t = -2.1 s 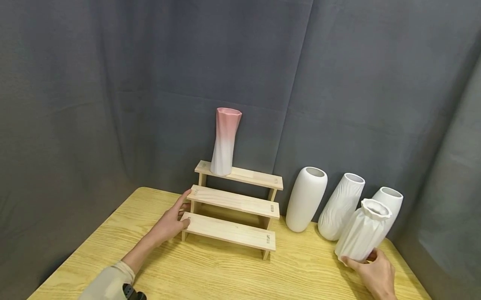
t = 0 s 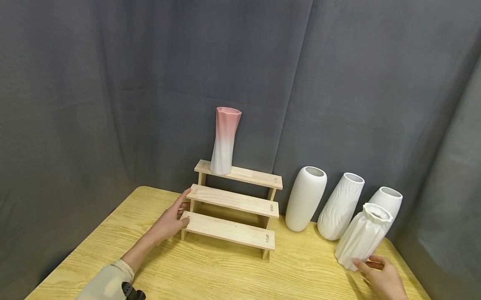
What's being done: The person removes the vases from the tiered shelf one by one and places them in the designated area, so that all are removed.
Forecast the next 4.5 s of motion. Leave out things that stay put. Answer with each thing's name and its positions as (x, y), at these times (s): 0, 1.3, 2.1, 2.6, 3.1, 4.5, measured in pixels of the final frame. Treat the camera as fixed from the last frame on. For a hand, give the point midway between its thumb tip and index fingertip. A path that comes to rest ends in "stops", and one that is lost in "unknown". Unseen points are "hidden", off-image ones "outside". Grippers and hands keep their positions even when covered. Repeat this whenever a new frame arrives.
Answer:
right hand: (356, 252) (330, 226) (287, 211) (273, 201) (263, 192) (234, 169)

